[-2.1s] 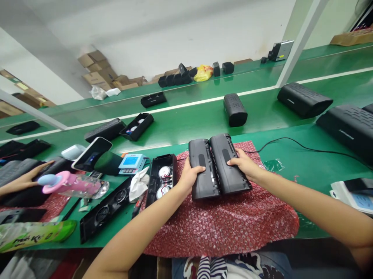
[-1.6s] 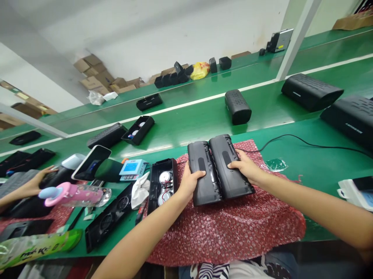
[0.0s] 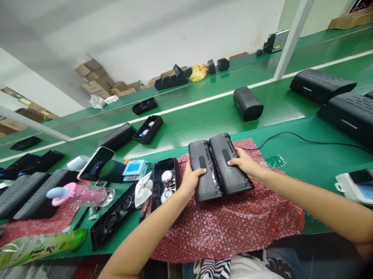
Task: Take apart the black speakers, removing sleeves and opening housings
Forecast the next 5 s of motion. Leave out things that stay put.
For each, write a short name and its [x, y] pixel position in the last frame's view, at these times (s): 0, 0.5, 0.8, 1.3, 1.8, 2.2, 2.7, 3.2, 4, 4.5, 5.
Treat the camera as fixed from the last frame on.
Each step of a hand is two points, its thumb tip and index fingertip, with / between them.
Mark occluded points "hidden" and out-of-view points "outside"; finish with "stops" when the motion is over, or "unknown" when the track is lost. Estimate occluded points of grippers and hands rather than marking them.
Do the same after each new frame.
black speaker with textured sleeve: [205, 170] [204, 171] [204, 170] [204, 170] [204, 170] [204, 171] [205, 169] [219, 165] [232, 160] [236, 154] [236, 154]
black speaker with textured sleeve: [230, 164] [230, 163] [230, 163] [230, 164] [230, 163] [230, 164] [231, 163] [247, 156] [263, 150] [268, 149] [269, 148]
left hand: [205, 170]/[198, 159] [205, 170]/[197, 158] [205, 170]/[198, 159] [205, 170]/[198, 159] [205, 170]/[198, 159] [205, 170]/[199, 159] [207, 169]/[199, 158] [221, 168]/[207, 153] [257, 187]/[240, 163] [275, 183]/[265, 163] [275, 183]/[264, 163]
right hand: [228, 163]/[229, 151] [228, 163]/[229, 151] [229, 163]/[230, 150] [229, 163]/[230, 150] [228, 163]/[229, 150] [229, 162]/[229, 150] [221, 169]/[219, 153] [252, 161]/[250, 145] [282, 156]/[276, 147] [287, 155]/[280, 149] [276, 145]/[273, 139]

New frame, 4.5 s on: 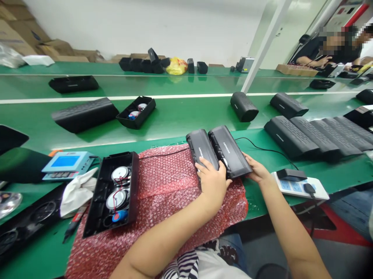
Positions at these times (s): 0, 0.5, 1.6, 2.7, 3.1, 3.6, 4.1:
black speaker with textured sleeve: [203, 153] [203, 154] [190, 161] [189, 164] [188, 165] [188, 161] [188, 158]
black speaker with textured sleeve: [230, 152] [230, 151] [217, 156] stops
open black housing with two speaker drivers: [136, 112] [136, 112] [136, 112] [140, 114] [141, 136] [132, 189] [107, 212]
left hand: [231, 181]/[226, 163] [231, 181]/[225, 163] [200, 186]/[189, 168] unknown
right hand: [242, 157]/[238, 153] [236, 148]/[234, 144] [211, 163]/[205, 148] [137, 117]/[141, 119] [158, 144]/[159, 147] [179, 187]/[179, 167] [176, 204]/[177, 188]

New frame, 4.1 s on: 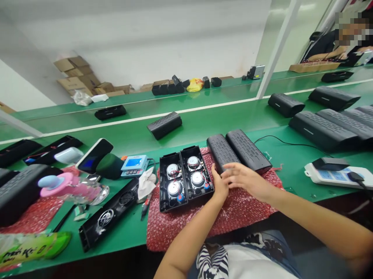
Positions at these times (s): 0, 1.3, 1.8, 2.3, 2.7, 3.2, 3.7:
black speaker with textured sleeve: [223, 153] [218, 171] [174, 206] [179, 225] [183, 221] [182, 206] [190, 217]
left hand: [228, 172]/[218, 163] [210, 194]/[210, 168] [192, 245]/[182, 205] [174, 258]/[182, 223] [173, 264]/[185, 224] [183, 243]/[185, 219] [175, 255]/[182, 214]
right hand: [229, 180]/[224, 172] [228, 159]/[216, 136] unknown

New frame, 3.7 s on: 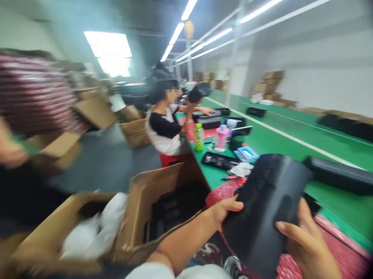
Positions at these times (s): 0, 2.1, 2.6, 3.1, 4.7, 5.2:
black speaker with textured sleeve: [267, 213] outside outside outside hidden [333, 156]
right hand: [283, 215]/[288, 185] outside outside outside unknown

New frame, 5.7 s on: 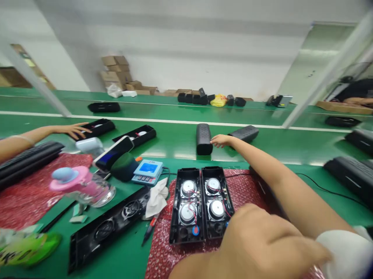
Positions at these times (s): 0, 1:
black speaker with textured sleeve: [267, 192] [289, 167]
left hand: outside/[345, 258] [271, 176]/[254, 159]
right hand: [211, 142]/[212, 142] [329, 194]/[336, 149]

